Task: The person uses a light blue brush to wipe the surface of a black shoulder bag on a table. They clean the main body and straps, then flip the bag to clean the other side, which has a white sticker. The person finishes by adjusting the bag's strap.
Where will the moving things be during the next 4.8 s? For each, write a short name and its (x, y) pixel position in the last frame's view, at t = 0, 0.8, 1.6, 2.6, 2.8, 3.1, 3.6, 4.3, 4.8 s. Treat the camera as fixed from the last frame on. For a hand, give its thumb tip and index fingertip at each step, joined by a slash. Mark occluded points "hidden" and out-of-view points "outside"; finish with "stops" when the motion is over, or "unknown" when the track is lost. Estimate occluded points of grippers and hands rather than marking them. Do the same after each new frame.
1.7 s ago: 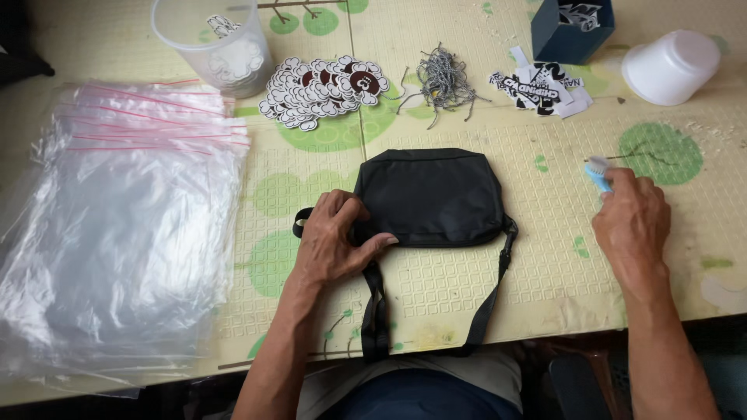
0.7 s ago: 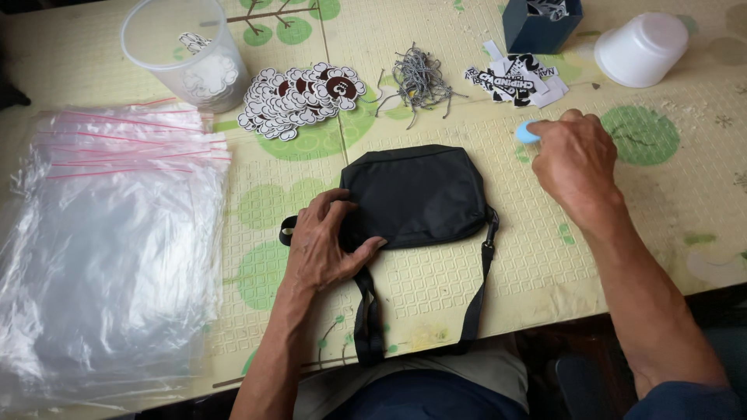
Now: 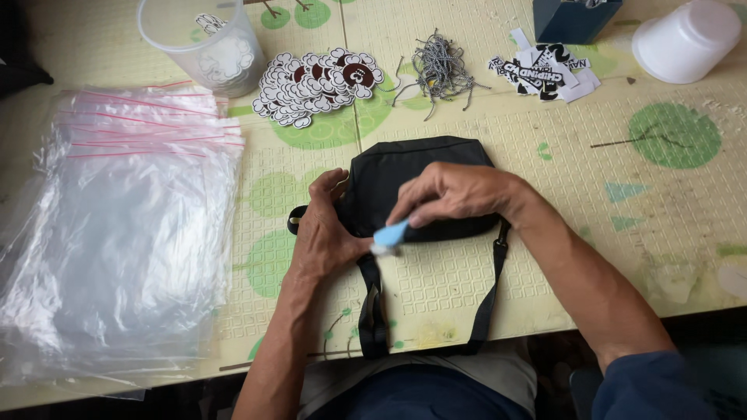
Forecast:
light blue brush: (393, 234) (437, 152) (483, 195) (396, 225) (486, 218) (489, 208) (395, 225) (473, 211) (468, 209)
left hand: (397, 245)/(340, 172) (397, 249)/(365, 187) (396, 247)/(364, 186) (395, 250)/(366, 187) (395, 249)/(368, 192) (396, 255)/(363, 183) (395, 254)/(363, 183) (351, 217)/(336, 193) (374, 244)/(378, 212)
right hand: (411, 226)/(387, 227) (454, 155)/(441, 148) (504, 193)/(487, 194) (413, 218)/(398, 221) (510, 217)/(497, 225) (516, 210)/(487, 203) (413, 232)/(402, 228) (495, 219)/(473, 207) (500, 207)/(470, 203)

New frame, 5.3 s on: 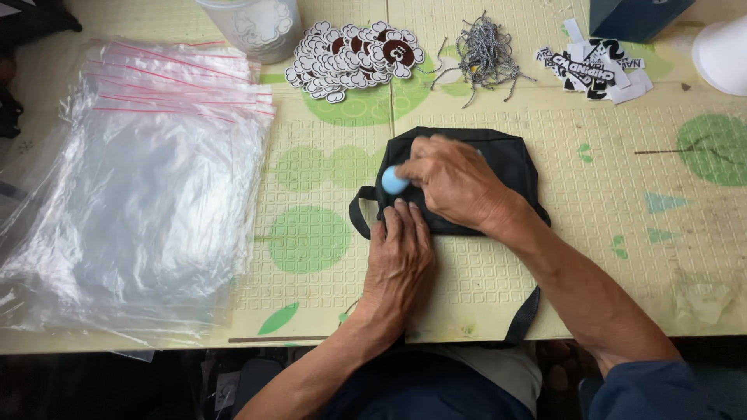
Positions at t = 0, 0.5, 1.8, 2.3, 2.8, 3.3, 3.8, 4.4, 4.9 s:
light blue brush: (398, 178) (400, 124) (557, 170) (467, 230) (611, 218) (577, 209) (543, 135) (522, 118) (607, 188)
left hand: (407, 242)/(411, 206) (412, 242)/(409, 207) (431, 233)/(413, 209) (420, 242)/(411, 200) (414, 241)/(410, 202) (516, 192)/(501, 189) (515, 149)/(511, 116) (508, 152)/(490, 135) (507, 157)/(488, 139)
right hand: (411, 175)/(409, 188) (421, 116)/(401, 123) (574, 178)/(558, 170) (484, 236)/(464, 220) (639, 238)/(611, 217) (583, 226)/(578, 203) (552, 148)/(547, 131) (532, 124)/(522, 109) (630, 199)/(606, 194)

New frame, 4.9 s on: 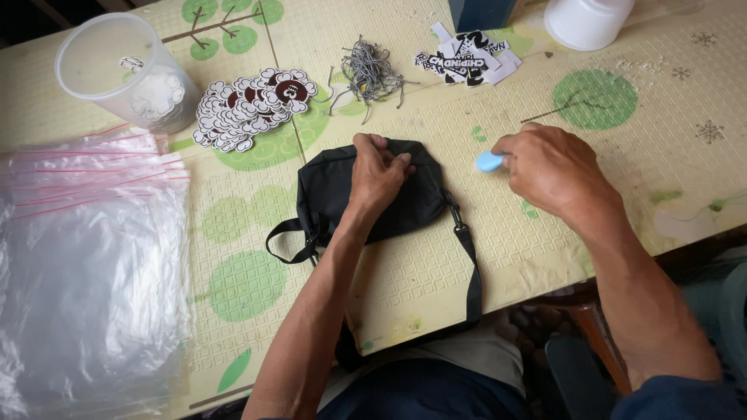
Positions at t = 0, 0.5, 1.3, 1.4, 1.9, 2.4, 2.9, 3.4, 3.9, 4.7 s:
light blue brush: (493, 161) (422, 177) (421, 176) (416, 173) (326, 171) (313, 149) (312, 190) (366, 155) (405, 192) (498, 193)
left hand: (406, 157)/(386, 145) (315, 162)/(309, 157) (383, 205)/(347, 187) (382, 205)/(346, 186) (377, 212)/(344, 189) (375, 211)/(344, 188) (378, 224)/(362, 209) (377, 210)/(345, 183) (334, 190)/(339, 176) (366, 214)/(358, 196)
right hand: (511, 166)/(496, 166) (435, 188)/(427, 182) (434, 185)/(426, 181) (430, 179)/(422, 174) (337, 156)/(330, 168) (329, 147)/(322, 153) (323, 190)/(318, 192) (380, 154)/(371, 148) (418, 195)/(408, 192) (513, 211)/(502, 183)

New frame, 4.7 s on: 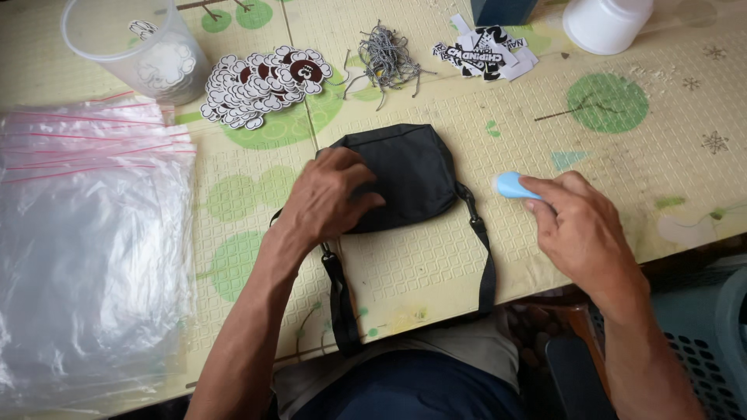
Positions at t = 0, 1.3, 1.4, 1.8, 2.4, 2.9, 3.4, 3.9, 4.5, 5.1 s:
light blue brush: (516, 187) (435, 205) (409, 277) (497, 195) (462, 172) (421, 117) (306, 192) (349, 135) (480, 199) (484, 180)
left hand: (381, 201)/(373, 183) (382, 187)/(384, 189) (383, 187)/(383, 190) (424, 183)/(397, 200) (468, 211)/(438, 123) (465, 218)/(438, 182) (458, 198)/(456, 155) (458, 220)/(442, 165) (457, 212)/(444, 158) (455, 208)/(461, 169)
right hand: (530, 206)/(521, 177) (450, 232)/(443, 212) (430, 272)/(411, 267) (512, 218)/(504, 192) (473, 187)/(465, 174) (436, 125)/(425, 115) (326, 182)/(309, 184) (373, 140)/(359, 138) (506, 200)/(488, 197) (513, 194)/(491, 182)

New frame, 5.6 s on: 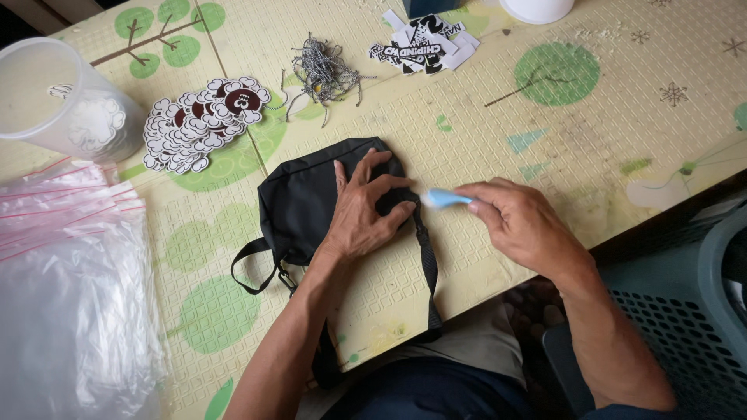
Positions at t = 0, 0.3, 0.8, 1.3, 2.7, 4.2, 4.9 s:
light blue brush: (447, 198) (415, 188) (429, 200) (426, 203) (451, 216) (412, 230) (469, 207)
left hand: (410, 207)/(410, 186) (401, 210)/(404, 184) (405, 214)/(416, 187) (405, 214)/(417, 194) (405, 207)/(418, 200) (399, 207)/(405, 202) (412, 215)/(421, 196)
right hand: (469, 203)/(447, 192) (442, 196)/(415, 185) (461, 207)/(433, 198) (458, 207)/(432, 203) (480, 230)/(459, 208) (432, 241)/(406, 226) (491, 230)/(481, 202)

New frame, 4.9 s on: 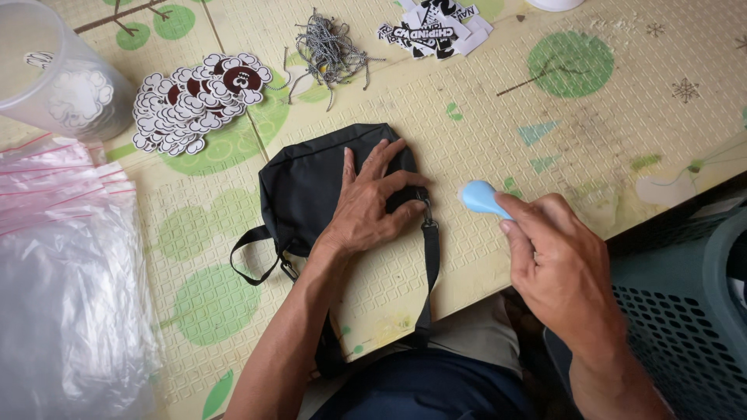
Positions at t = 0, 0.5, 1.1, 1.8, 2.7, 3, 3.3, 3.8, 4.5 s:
light blue brush: (486, 199) (473, 174) (429, 184) (447, 180) (451, 160) (454, 151) (465, 151) (454, 171) (445, 173)
left hand: (422, 206)/(431, 187) (424, 203)/(426, 180) (416, 200)/(421, 163) (421, 185)/(425, 164) (421, 171)/(425, 164) (423, 174)/(425, 170) (427, 186)/(427, 178) (427, 191)/(428, 181) (422, 175)/(417, 179)
right hand: (508, 224)/(498, 195) (489, 194)/(478, 177) (452, 200)/(434, 186) (466, 199)/(453, 180) (467, 176)/(454, 154) (470, 175)/(457, 154) (483, 173)/(470, 150) (480, 181)/(462, 169) (465, 190)/(454, 173)

